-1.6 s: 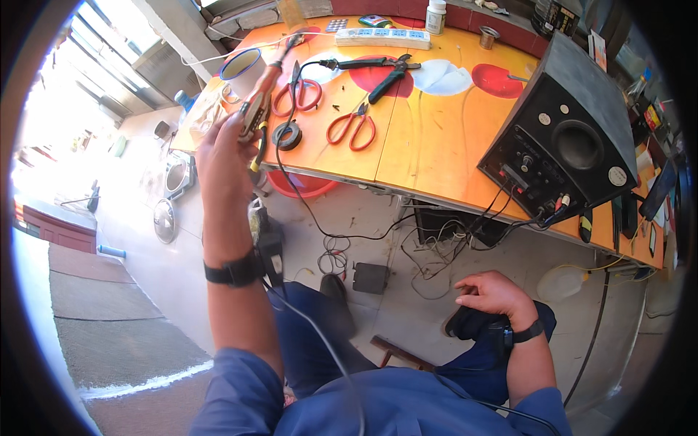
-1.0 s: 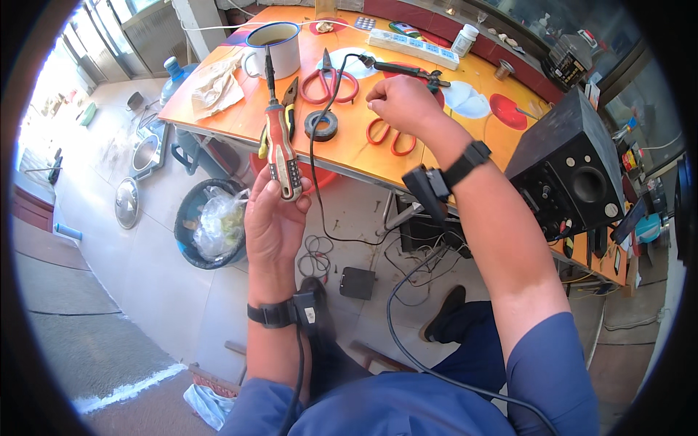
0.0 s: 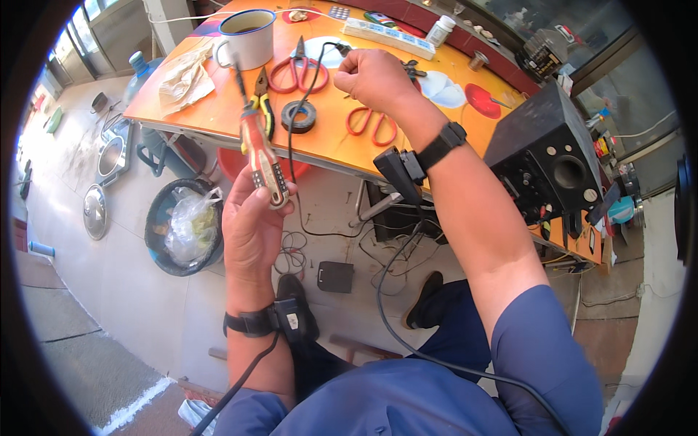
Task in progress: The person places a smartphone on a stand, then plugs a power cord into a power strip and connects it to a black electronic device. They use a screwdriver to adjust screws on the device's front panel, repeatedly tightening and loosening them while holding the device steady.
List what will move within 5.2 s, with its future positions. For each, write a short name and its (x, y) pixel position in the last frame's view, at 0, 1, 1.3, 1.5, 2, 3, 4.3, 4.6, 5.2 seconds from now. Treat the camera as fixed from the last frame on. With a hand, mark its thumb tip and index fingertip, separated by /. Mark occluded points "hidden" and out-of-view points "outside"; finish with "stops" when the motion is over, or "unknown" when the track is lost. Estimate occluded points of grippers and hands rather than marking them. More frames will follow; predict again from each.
screwdriver with stars-and-stripes handle: (254, 129) (481, 265) (447, 299) (446, 307) (452, 311) (453, 308) (459, 197) stops
small dark screw: (347, 97) hidden hidden hidden (497, 263) (493, 259) (485, 159) stops
left hand: (263, 189)/(265, 156) (496, 319)/(475, 291) (445, 342)/(434, 305) (441, 351)/(432, 311) (444, 352)/(440, 315) (443, 344)/(435, 308) (466, 224)/(456, 215) (467, 222)/(455, 211) (469, 224)/(457, 209)
right hand: (337, 78)/(345, 78) (556, 207)/(551, 196) (509, 265)/(506, 257) (511, 271)/(509, 266) (510, 266)/(510, 259) (501, 258)/(494, 255) (487, 158)/(480, 157) stops

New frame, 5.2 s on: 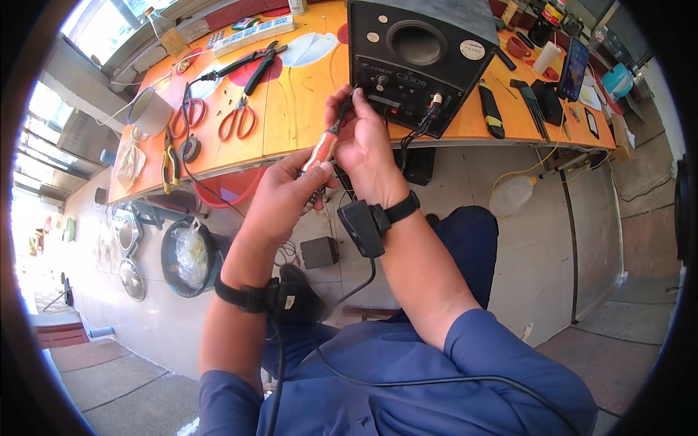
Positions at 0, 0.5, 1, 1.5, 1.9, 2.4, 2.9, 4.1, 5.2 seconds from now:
left hand: (329, 165)/(332, 153) (315, 168)/(326, 171) (323, 172)/(326, 168) (325, 175)/(324, 167) (322, 180)/(320, 175) (323, 183)/(321, 175) (319, 185)/(316, 177) (323, 189)/(313, 183) (306, 190)/(316, 188)
right hand: (359, 88)/(345, 90) (351, 97)/(337, 94) (354, 96)/(348, 88) (356, 96)/(347, 88) (357, 96)/(346, 88) (355, 94)/(346, 87) (355, 92)/(346, 86) (347, 110)/(332, 113) (336, 128)/(320, 134)

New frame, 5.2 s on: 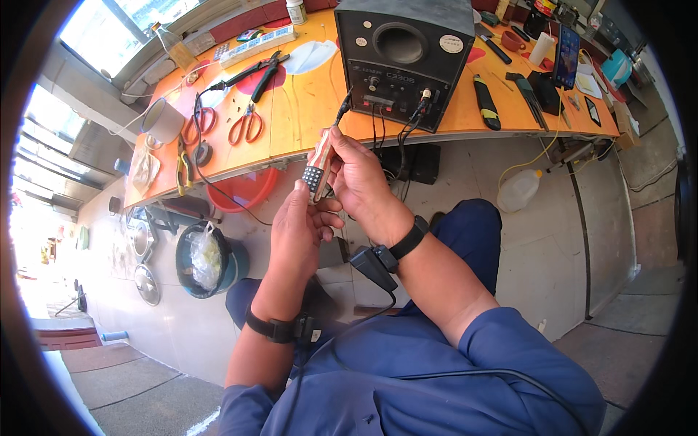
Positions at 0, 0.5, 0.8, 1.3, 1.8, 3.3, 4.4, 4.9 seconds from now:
left hand: (309, 186)/(320, 184) (314, 185)/(319, 181) (314, 186)/(314, 180) (316, 185)/(318, 182) (324, 184)/(309, 172) (324, 178)/(309, 168) (305, 169)/(324, 165) (312, 167)/(326, 161)
right hand: (336, 128)/(322, 134) (343, 132)/(330, 136) (337, 134)/(324, 137) (343, 134)/(328, 140) (338, 139)/(325, 140) (338, 134)/(323, 138) (434, 58)/(440, 27) (412, 39)/(406, 1)

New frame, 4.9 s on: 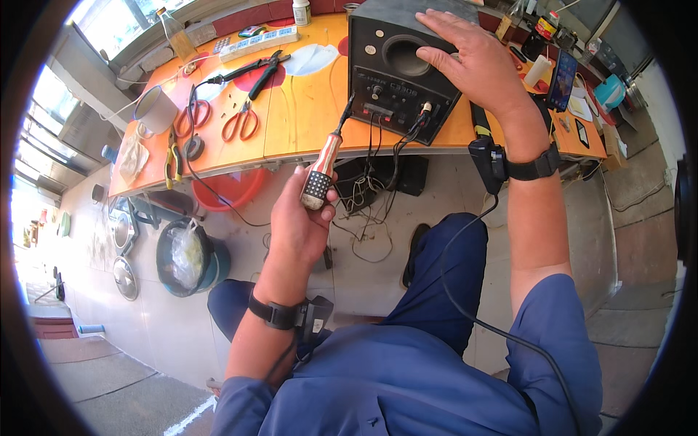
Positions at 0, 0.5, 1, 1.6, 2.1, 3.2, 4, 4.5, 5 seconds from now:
left hand: (307, 171)/(321, 166) (309, 166)/(315, 162) (311, 165)/(305, 161) (306, 168)/(302, 160) (320, 176)/(297, 161) (312, 171)/(302, 162) (327, 178)/(303, 157) (309, 171)/(302, 161) (306, 166)/(328, 157)

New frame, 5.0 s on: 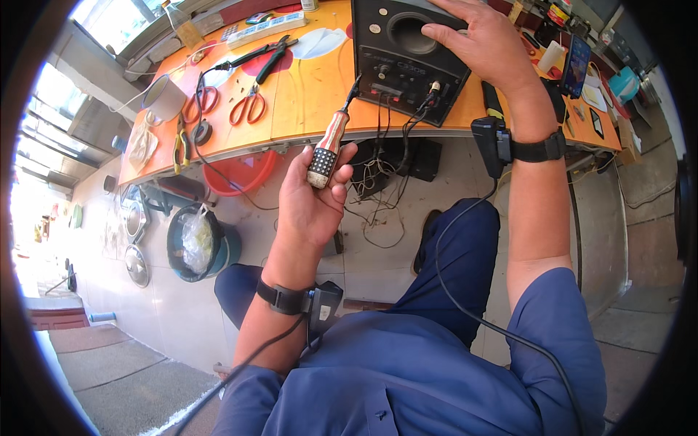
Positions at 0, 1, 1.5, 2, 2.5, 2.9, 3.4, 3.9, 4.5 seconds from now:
screwdriver with stars-and-stripes handle: (338, 123) (342, 122) (341, 122) (343, 119) (295, 159) (255, 210) (252, 212) (246, 214) (293, 216)
left hand: (313, 147)/(335, 137) (334, 159)/(334, 141) (317, 150)/(337, 141) (341, 149)/(328, 133) (289, 193)/(284, 171) (244, 236)/(255, 219) (238, 240)/(251, 222) (230, 238)/(246, 224) (286, 258)/(291, 234)
right hand: (432, 28)/outside (431, 29)/outside (431, 28)/outside (431, 28)/outside (431, 26)/outside (286, 58)/(286, 41) (241, 94)/(241, 90) (231, 98)/(236, 97) (348, 156)/(342, 155)

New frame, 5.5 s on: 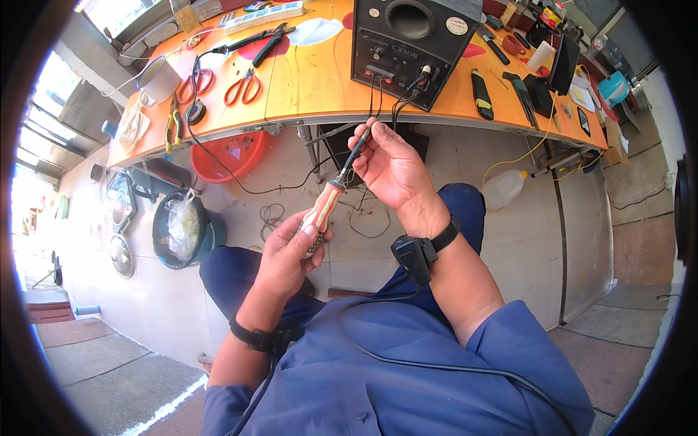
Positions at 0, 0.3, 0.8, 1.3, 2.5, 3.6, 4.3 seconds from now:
screwdriver with stars-and-stripes handle: (333, 192) (332, 191) (344, 116) (355, 93) (361, 90) stops
small dark screw: (371, 125) (368, 125) (384, 58) (394, 51) stops
left hand: (312, 226)/(324, 212) (306, 222)/(326, 214) (313, 144)/(333, 151) (325, 107)/(337, 120) (353, 113)/(348, 120) (364, 125)/(340, 109) (358, 119)/(337, 94)
right hand: (380, 124)/(371, 125) (376, 125)/(367, 126) (389, 61)/(377, 61) (399, 50)/(392, 49) stops

